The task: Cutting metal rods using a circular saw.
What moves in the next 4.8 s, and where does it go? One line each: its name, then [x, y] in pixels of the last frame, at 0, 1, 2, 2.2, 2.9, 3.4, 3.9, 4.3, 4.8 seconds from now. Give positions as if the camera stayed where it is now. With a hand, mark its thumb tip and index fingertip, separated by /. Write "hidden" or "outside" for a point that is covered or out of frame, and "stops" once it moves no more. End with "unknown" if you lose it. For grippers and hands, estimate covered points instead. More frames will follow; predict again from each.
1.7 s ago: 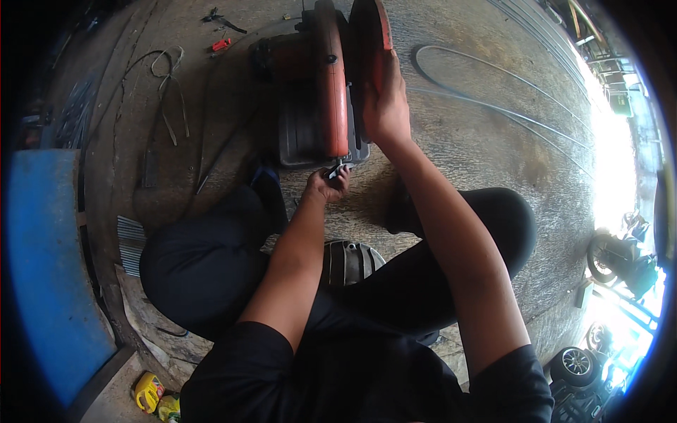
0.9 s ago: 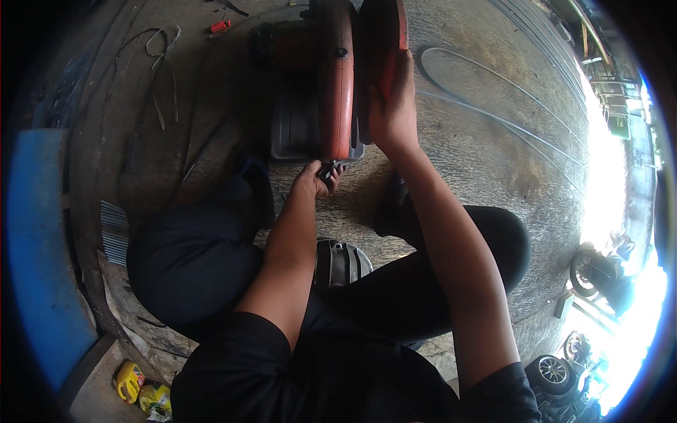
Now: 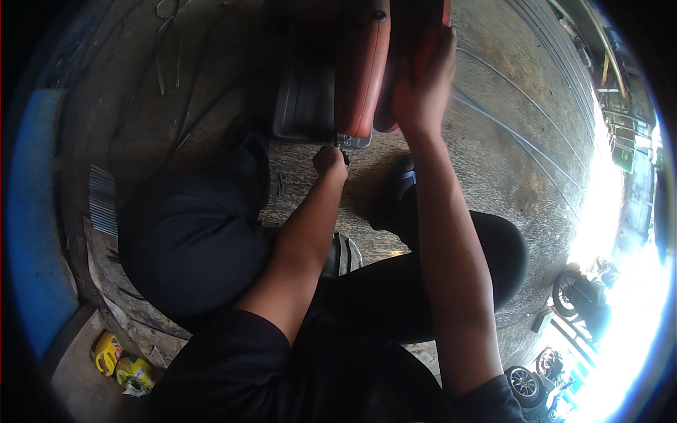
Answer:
red chop saw: [365, 48] [379, 52] [387, 37] [387, 37] [387, 37] [387, 37] [387, 37] [387, 37] [373, 12]
left hand: [327, 147]/[337, 149] [313, 149]/[326, 156] [329, 146]/[334, 152] [322, 151]/[332, 150] [319, 152]/[330, 146] [321, 153]/[328, 150] [317, 154]/[327, 150] [319, 139]/[325, 146] [441, 29]/[401, 23]
right hand: [405, 56]/[448, 30] [434, 36]/[467, 6] [369, 137]/[368, 146] [376, 141]/[372, 149] [376, 138]/[373, 147] [377, 136]/[372, 145] [370, 139]/[370, 149] [377, 137]/[375, 145] [357, 151]/[339, 148]

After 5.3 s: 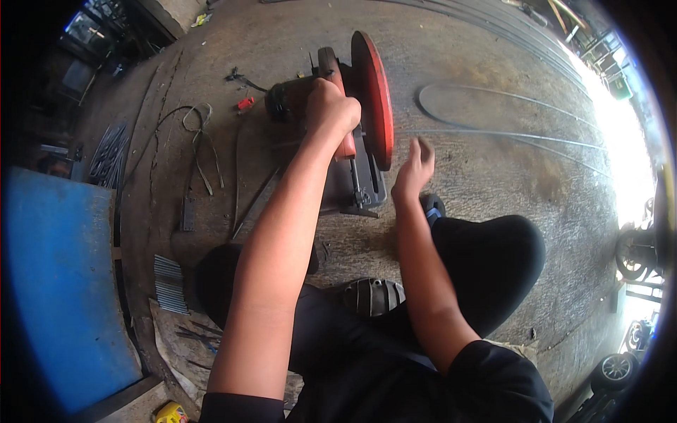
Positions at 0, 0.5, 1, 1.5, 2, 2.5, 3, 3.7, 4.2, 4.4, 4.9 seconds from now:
red chop saw: [341, 97] [338, 83] [339, 88] [339, 93] [339, 96] [339, 99] [339, 103] [338, 106] stops
left hand: [343, 101]/[330, 96] [340, 72]/[335, 66] [342, 79]/[336, 81] [349, 92]/[341, 98] [348, 106]/[341, 109] [348, 115]/[340, 114] [352, 121]/[338, 119] [353, 129]/[338, 125] [354, 134]/[338, 132] [354, 136]/[336, 133] [356, 140]/[338, 138]
right hand: [414, 142]/[417, 138] [368, 68]/[382, 46] [371, 81]/[391, 55] [372, 97]/[382, 70] [374, 107]/[387, 78] [372, 115]/[385, 86] [372, 121]/[387, 91] [375, 128]/[391, 95] [374, 132]/[392, 101] [374, 134]/[393, 104] [375, 138]/[392, 108]

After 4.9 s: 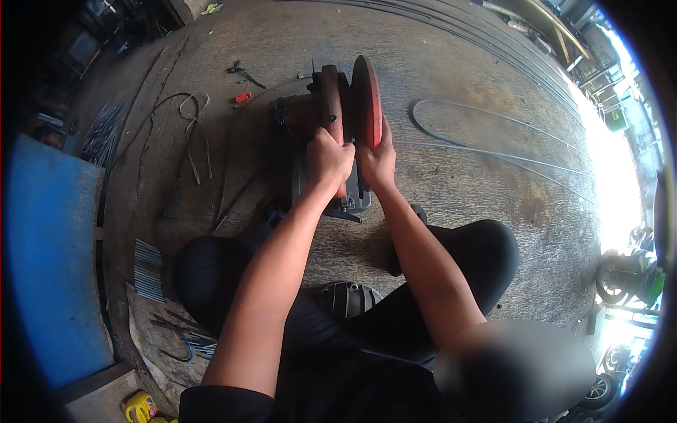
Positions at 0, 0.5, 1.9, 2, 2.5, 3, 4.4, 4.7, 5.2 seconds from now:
left hand: [347, 144]/[330, 140] [347, 153]/[330, 144] [350, 160]/[335, 150] stops
right hand: [366, 143]/[385, 116] [366, 147]/[385, 122] [365, 147]/[391, 126] stops

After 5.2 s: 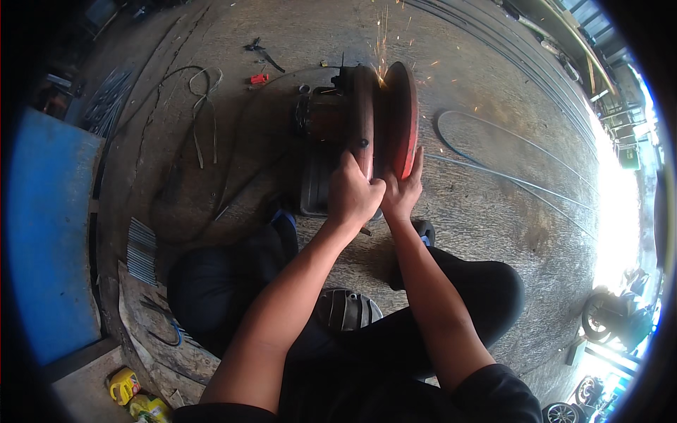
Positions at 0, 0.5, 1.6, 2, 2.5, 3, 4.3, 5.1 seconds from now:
red chop saw: [361, 123] [360, 123] [361, 124] [362, 128] [363, 134] stops

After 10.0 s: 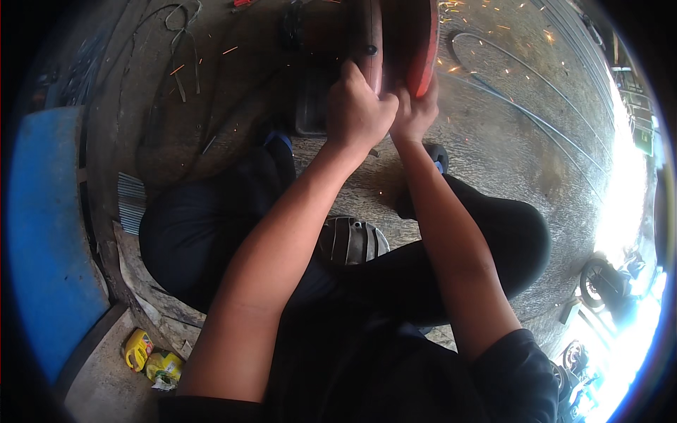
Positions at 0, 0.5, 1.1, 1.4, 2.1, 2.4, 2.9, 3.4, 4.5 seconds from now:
red chop saw: [369, 42] [369, 43] [361, 45] [370, 17] outside outside outside outside outside
left hand: [382, 93]/[361, 78] [382, 93]/[361, 82] [378, 106]/[356, 85] [389, 55]/[365, 22] outside outside outside outside outside
right hand: [399, 83]/[430, 64] [399, 82]/[429, 64] [392, 99]/[418, 84] [410, 52]/[434, 40] [361, 168]/[340, 164] [357, 143]/[348, 142] [356, 140]/[357, 140] [284, 204]/[291, 199] [360, 147]/[365, 146]

